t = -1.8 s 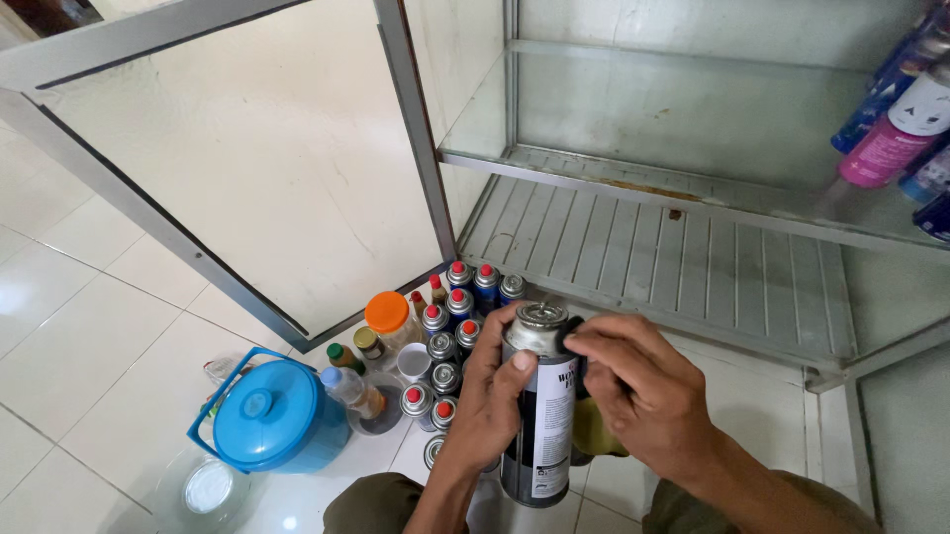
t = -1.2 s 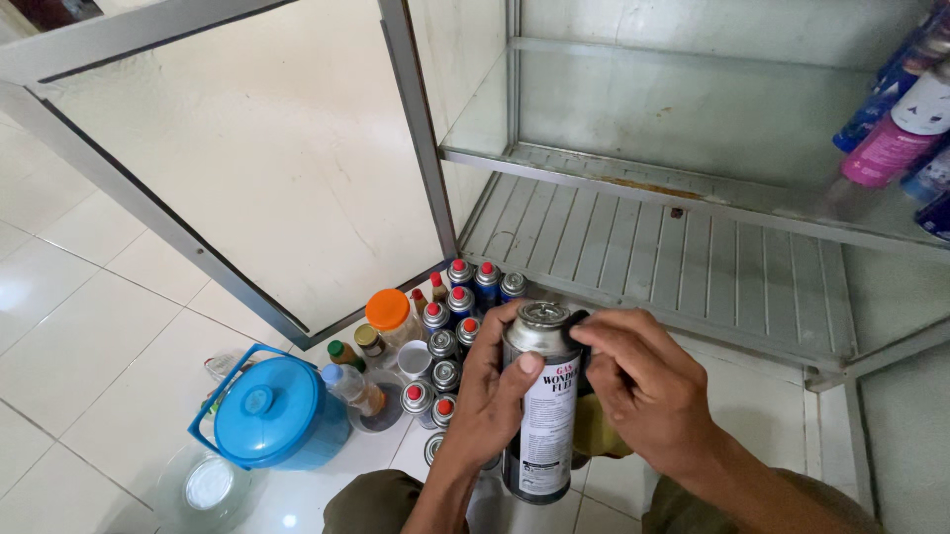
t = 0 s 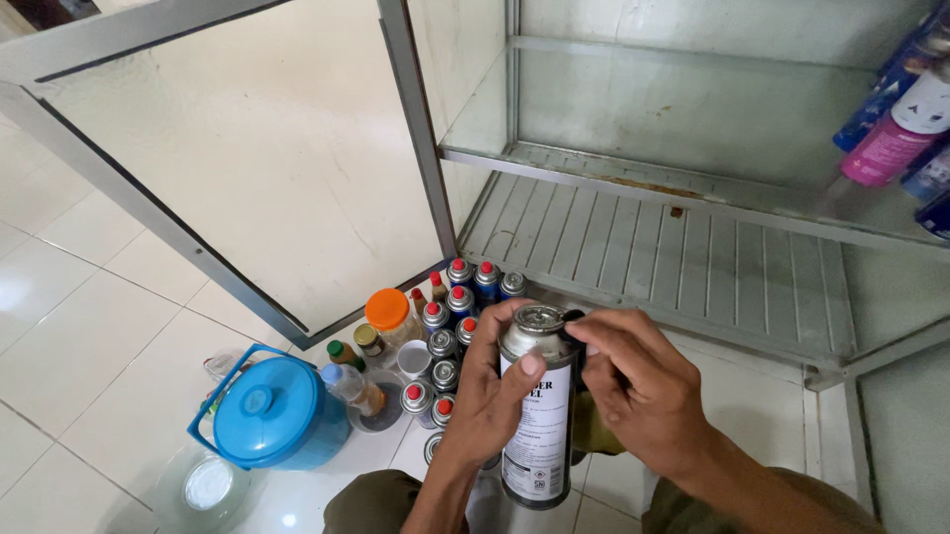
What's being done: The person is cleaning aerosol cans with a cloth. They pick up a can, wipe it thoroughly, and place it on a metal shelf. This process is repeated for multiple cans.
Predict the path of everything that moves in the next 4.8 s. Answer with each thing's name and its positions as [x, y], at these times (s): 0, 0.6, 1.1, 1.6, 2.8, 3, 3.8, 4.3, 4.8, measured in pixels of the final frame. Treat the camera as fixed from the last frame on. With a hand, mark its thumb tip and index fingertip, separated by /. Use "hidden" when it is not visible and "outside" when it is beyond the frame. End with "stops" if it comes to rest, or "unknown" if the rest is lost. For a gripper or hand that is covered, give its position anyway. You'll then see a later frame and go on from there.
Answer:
black and grey Wonder Fuel gas can: [537, 409] [537, 413] [539, 415] [544, 423] [537, 432] [522, 414] stops
olive and black cloth: [594, 421] [593, 425] [596, 427] [604, 427] [593, 462] [533, 454] [571, 460] [573, 463] [524, 390]
left hand: [540, 356]/[537, 311] [543, 364]/[531, 311] [535, 356]/[538, 316] [518, 339]/[542, 318] [512, 352]/[544, 358] [504, 341]/[531, 339] [502, 350]/[531, 329] [504, 341]/[533, 323] [493, 339]/[529, 320]
right hand: [593, 350]/[576, 322] [592, 362]/[571, 345] [592, 355]/[571, 338] [594, 342]/[578, 326] [571, 390]/[543, 353] [549, 494]/[509, 467] [558, 390]/[530, 356] [561, 392]/[535, 361] [552, 434]/[512, 404]

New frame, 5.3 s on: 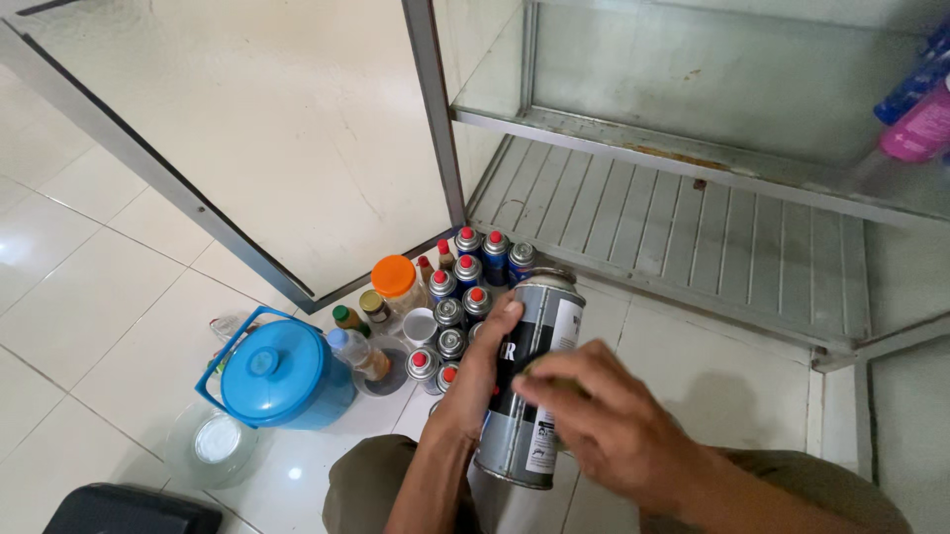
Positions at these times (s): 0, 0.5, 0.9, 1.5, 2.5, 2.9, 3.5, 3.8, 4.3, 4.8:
black and grey Wonder Fuel gas can: [531, 380] [529, 372] [540, 373] [541, 371] [545, 369] [551, 377] [544, 369] [549, 379] [554, 371] [559, 374]
olive and black cloth: [530, 372] [531, 375] [540, 349] [548, 385] [560, 346] [600, 416] [544, 353] [600, 418] [595, 439] [598, 414]
left hand: [512, 307]/[543, 290] [508, 300]/[537, 288] [511, 309]/[547, 281] [521, 306]/[544, 264] [526, 310]/[542, 284] [531, 320]/[548, 284] [518, 311]/[537, 262] [530, 321]/[549, 274] [527, 322]/[560, 302] [535, 324]/[550, 280]
right hand: [556, 412]/[521, 387] [555, 415]/[525, 393] [566, 379]/[536, 357] [558, 419]/[528, 398] [573, 376]/[549, 352] [592, 332]/[571, 308] [563, 387]/[541, 366] [594, 324]/[573, 302] [571, 363]/[552, 340] [585, 347]/[566, 327]

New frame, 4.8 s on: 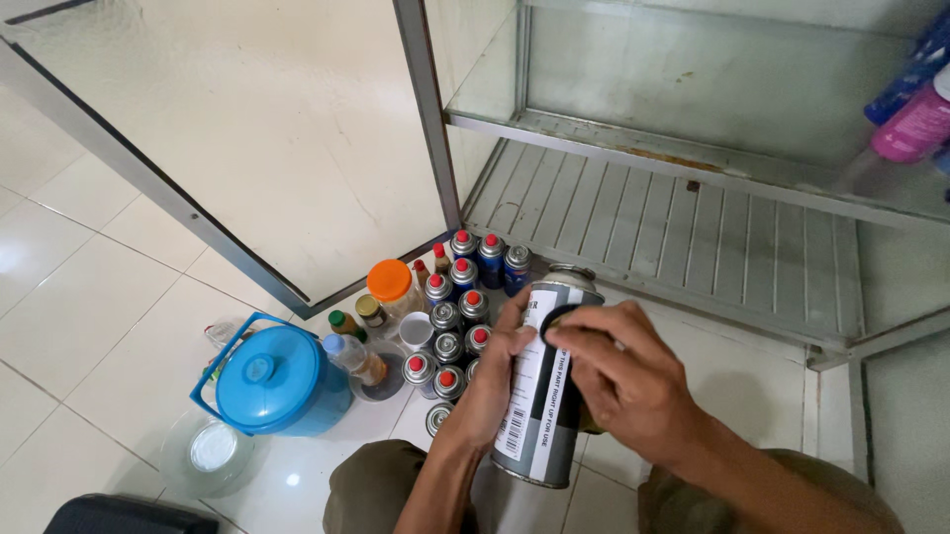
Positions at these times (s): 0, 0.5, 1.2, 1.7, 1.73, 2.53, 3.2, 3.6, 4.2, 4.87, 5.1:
black and grey Wonder Fuel gas can: [551, 378] [554, 376] [545, 358] [548, 354] [544, 351] [547, 333] [534, 326] [533, 332] [537, 329] [547, 337] [533, 333]
olive and black cloth: [589, 417] [598, 414] [551, 335] [554, 325] [547, 342] [556, 456] [537, 411] [536, 428] [521, 404] [561, 443] [517, 401]
left hand: [525, 329]/[540, 285] [539, 347]/[543, 274] [523, 327]/[533, 281] [511, 318]/[530, 269] [510, 319]/[529, 268] [509, 307]/[538, 279] [507, 304]/[537, 307] [512, 304]/[539, 287] [516, 315]/[535, 283] [524, 322]/[547, 300] [514, 322]/[534, 299]
right hand: [576, 350]/[556, 331] [589, 332]/[572, 312] [570, 364]/[549, 345] [573, 355]/[551, 334] [570, 363]/[547, 342] [568, 356]/[547, 335] [549, 422]/[531, 409] [546, 413]/[529, 396] [542, 437]/[523, 420] [561, 377]/[539, 359] [536, 429]/[513, 416]

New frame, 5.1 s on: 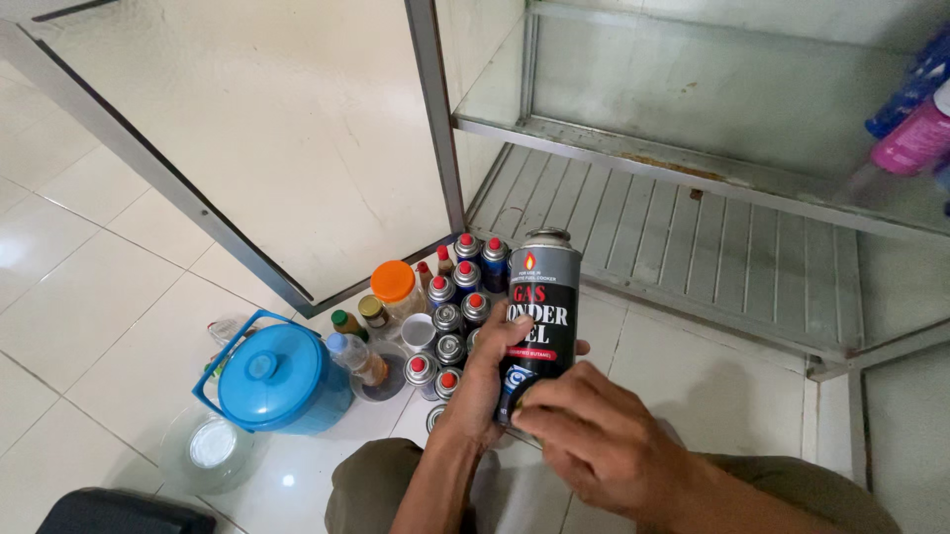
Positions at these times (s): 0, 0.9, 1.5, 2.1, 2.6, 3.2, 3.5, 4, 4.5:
black and grey Wonder Fuel gas can: [540, 335] [544, 330] [539, 321] [544, 323] [554, 329] [560, 334] [550, 327] [549, 326] [542, 322]
olive and black cloth: [524, 402] [558, 439] [540, 436] [554, 436] [560, 336] [578, 439] [575, 435] [567, 442] [559, 430]
left hand: [522, 323]/[542, 301] [510, 318]/[545, 297] [507, 314]/[529, 274] [522, 325]/[518, 271] [540, 332]/[553, 294] [532, 325]/[546, 292] [518, 318]/[550, 286] [536, 326]/[553, 301] [508, 316]/[541, 297]
right hand: [543, 431]/[520, 417] [562, 376]/[541, 359] [555, 405]/[533, 386] [561, 398]/[535, 378] [575, 365]/[555, 348] [592, 334]/[576, 313] [579, 369]/[557, 349] [573, 367]/[553, 348] [566, 379]/[545, 362]

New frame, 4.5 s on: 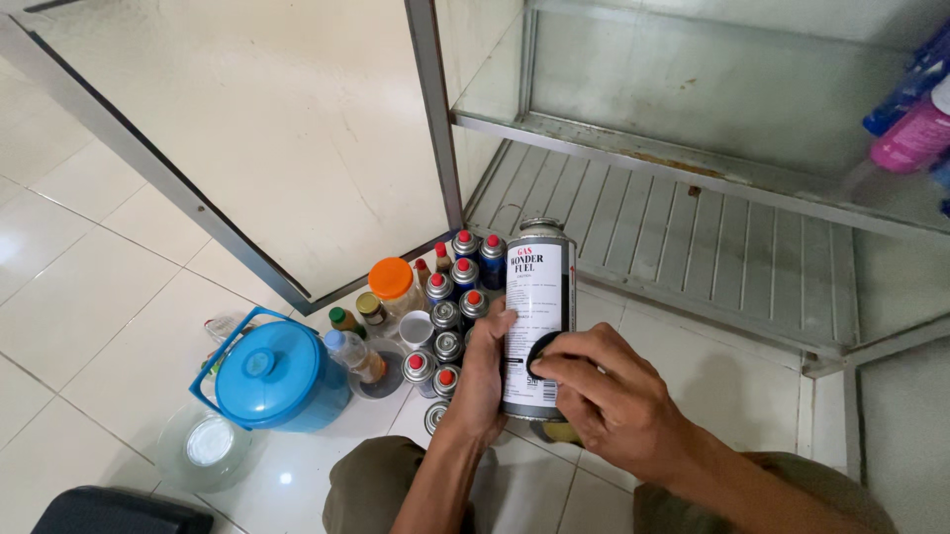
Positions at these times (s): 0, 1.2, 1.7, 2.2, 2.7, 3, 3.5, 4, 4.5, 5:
black and grey Wonder Fuel gas can: [539, 322] [538, 325] [528, 324] [530, 320] [536, 326] [514, 320] [492, 310] [491, 305] [498, 298] [558, 329]
olive and black cloth: [557, 429] [569, 432] [568, 442] [564, 438] [566, 439] [564, 432] [561, 413] [549, 406] [557, 419] [574, 451]
left hand: [505, 316]/[538, 297] [525, 320]/[540, 296] [510, 317]/[533, 295] [511, 315]/[534, 293] [526, 317]/[542, 294] [492, 302]/[530, 310] [473, 291]/[495, 284] [476, 304]/[489, 292] [498, 296]/[473, 273] [541, 316]/[539, 278]
right hand: [563, 378]/[542, 361] [577, 354]/[560, 336] [579, 352]/[561, 339] [581, 348]/[571, 332] [584, 344]/[574, 329] [580, 358]/[562, 344] [577, 352]/[562, 337] [579, 342]/[577, 326] [575, 349]/[564, 329] [578, 341]/[569, 322]

